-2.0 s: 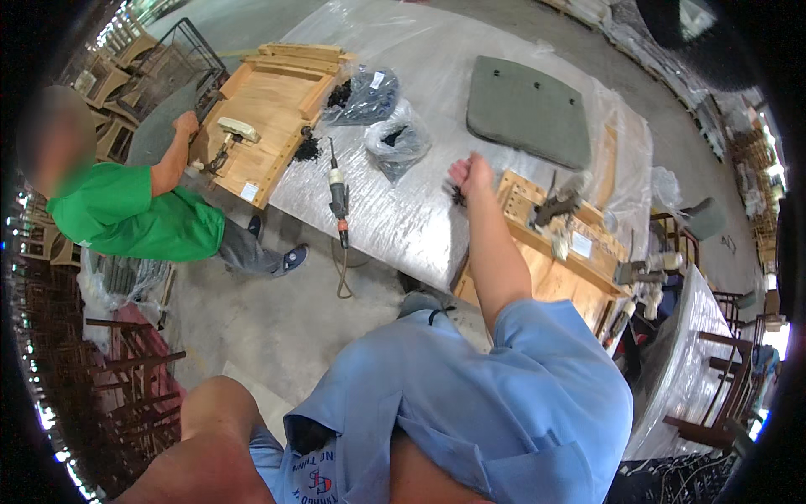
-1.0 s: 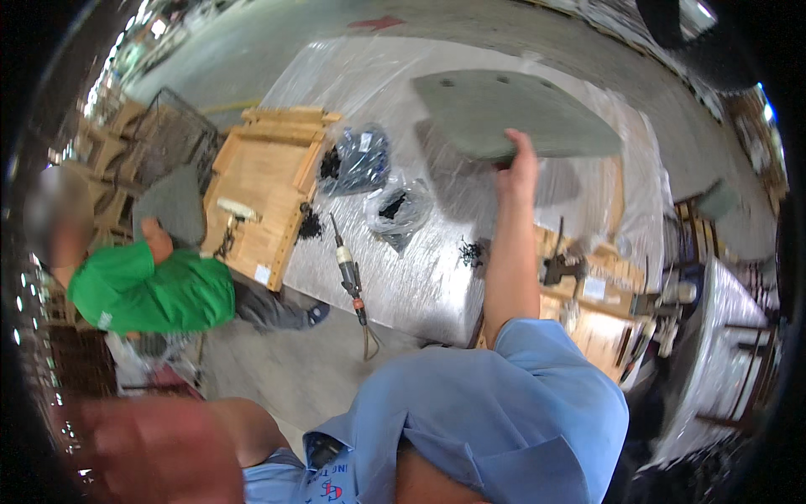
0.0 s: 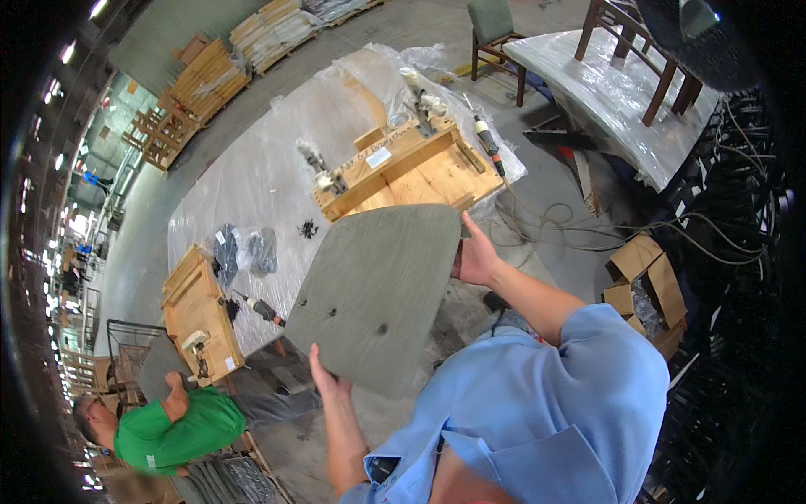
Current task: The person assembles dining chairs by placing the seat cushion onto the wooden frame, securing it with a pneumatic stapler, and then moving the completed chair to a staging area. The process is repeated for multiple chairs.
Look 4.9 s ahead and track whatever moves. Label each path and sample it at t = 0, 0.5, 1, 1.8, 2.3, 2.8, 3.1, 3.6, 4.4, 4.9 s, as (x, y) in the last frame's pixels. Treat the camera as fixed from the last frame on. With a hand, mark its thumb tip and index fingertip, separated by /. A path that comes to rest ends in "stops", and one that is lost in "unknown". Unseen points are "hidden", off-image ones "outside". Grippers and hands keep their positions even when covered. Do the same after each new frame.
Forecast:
gray-green chair cushion: (375, 292) (448, 190) (430, 193) (406, 196) (404, 205) stops
left hand: (314, 345)/(326, 334) (419, 264)/(427, 259) (353, 294)/(355, 299) (356, 257)/(345, 273) (496, 401)/(497, 402) (552, 476)/(556, 470) (540, 493)/(541, 487) outside outside outside
right hand: (455, 218)/(427, 234) (493, 196)/(492, 207) (487, 206)/(487, 196) (472, 188)/(467, 175) (453, 186)/(453, 177) (452, 489)/(451, 486) outside outside outside outside

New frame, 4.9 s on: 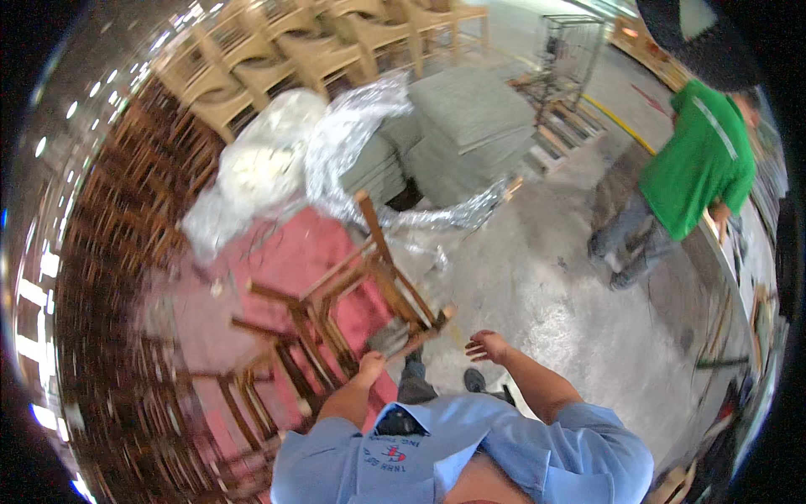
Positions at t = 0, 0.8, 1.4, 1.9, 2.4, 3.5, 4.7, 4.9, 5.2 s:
brown wooden chair frame: (365, 309) (416, 315) (569, 369) (659, 452) (712, 462) hidden (759, 355) stops
left hand: (384, 358)/(384, 361) (366, 274)/(348, 277) (582, 297)/(557, 285) (698, 413)/(696, 400) (736, 421)/(736, 417) (763, 360)/(762, 356) (757, 347)/(757, 343) (757, 347)/(757, 344) (759, 335)/(756, 341)
right hand: (471, 339)/(470, 338) (456, 355)/(470, 346) (575, 481)/(582, 469) outside outside unknown

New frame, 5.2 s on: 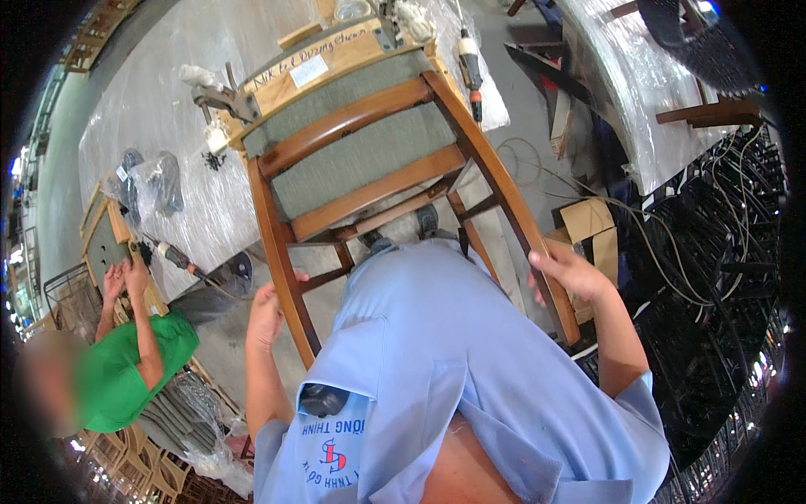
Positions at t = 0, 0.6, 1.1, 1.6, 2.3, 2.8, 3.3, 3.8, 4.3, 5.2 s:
brown wooden chair frame: (378, 195) (387, 189) (390, 190) (389, 186) (402, 170) (396, 190) (372, 196) (371, 199) (357, 205) (368, 196)
metal toggle clamp with padded tip: (214, 101) (214, 101) (214, 101) (214, 101) (214, 101) (214, 101) (214, 101) (214, 101) (214, 101) (249, 109)
left hand: (283, 283)/(299, 280) (235, 261)/(266, 254) (233, 258)/(264, 252) (232, 256)/(263, 250) (212, 224)/(246, 227) (248, 259)/(277, 256) (261, 261)/(285, 256) (276, 194)/(277, 206) (285, 193)/(302, 199) (292, 184)/(306, 191)
right hand: (533, 257)/(528, 262) (555, 203)/(536, 226) (554, 198)/(536, 219) (555, 201)/(535, 216) (590, 170)/(546, 150) (551, 241)/(530, 224) (530, 243)/(523, 228) (342, 127)/(341, 105) (301, 131)/(300, 96) (196, 57)/(213, 34)

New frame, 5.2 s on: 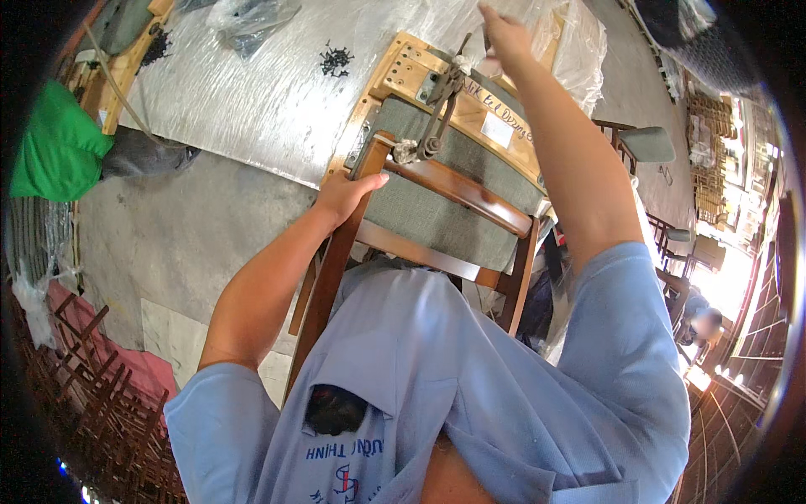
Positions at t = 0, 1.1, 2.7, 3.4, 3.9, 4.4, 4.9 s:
metal toggle clamp with padded tip: (443, 96) (428, 113) stops
metal toggle clamp with padded tip: hidden (588, 190) (561, 191) stops
left hand: (384, 181)/(372, 187) (372, 167)/(366, 177) (376, 171)/(340, 159) (383, 166)/(361, 171) (377, 167)/(356, 167) (373, 168)/(353, 171) (377, 166)/(354, 164)
right hand: outside (613, 160)/(621, 160) (514, 248)/(509, 251) (509, 249)/(505, 252) (501, 252)/(501, 254) (502, 253)/(499, 252) (502, 246)/(513, 240)

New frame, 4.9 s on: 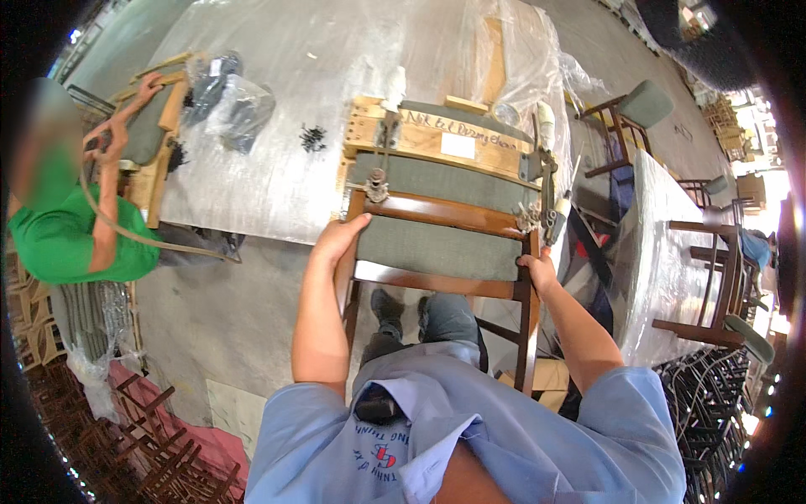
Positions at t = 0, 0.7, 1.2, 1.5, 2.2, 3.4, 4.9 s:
long-bit pneumatic screwdriver: (555, 222) (555, 222) (555, 222) (559, 220) (589, 281) (467, 415) (461, 398)
handful of small black screws: (312, 137) (314, 145) (308, 151) (284, 163) (390, 252) (445, 270) (445, 266)
left hand: (368, 215)/(356, 220) (323, 153)/(316, 147) (310, 142)/(311, 149) (274, 154)/(281, 154) (388, 232)/(396, 220) (450, 250)/(456, 243) (441, 247)/(443, 240)
right hand: (521, 259)/(533, 251) (517, 260)/(520, 259) (530, 251)/(533, 256) (552, 232)/(564, 238) (588, 274)/(578, 272) (461, 414)/(457, 406) (465, 395)/(439, 401)

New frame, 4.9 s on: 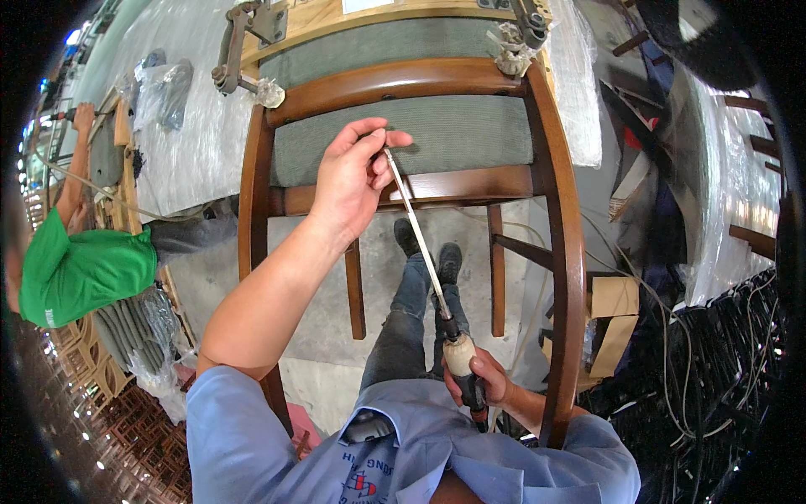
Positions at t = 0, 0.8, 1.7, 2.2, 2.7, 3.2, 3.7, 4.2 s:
long-bit pneumatic screwdriver: (463, 365) (461, 341) (507, 308) (509, 305) (506, 300) (454, 348) (444, 363) (462, 353)
handful of small black screws: (377, 156) (363, 155) (387, 176) (396, 177) (389, 168) (385, 154) (411, 164) (413, 171)
left hand: (378, 132)/(383, 123) (365, 135)/(366, 124) (387, 146)/(395, 156) (398, 157)/(405, 158) (395, 148)/(401, 147) (396, 139)/(396, 146) (432, 154)/(428, 160) (428, 170)/(414, 174)
right hand: (476, 358)/(445, 363) (461, 354)/(433, 346) (500, 323)/(472, 316) (500, 313)/(475, 317) (493, 321)/(477, 307) (443, 370)/(435, 340) (448, 375)/(430, 355) (452, 367)/(455, 339)

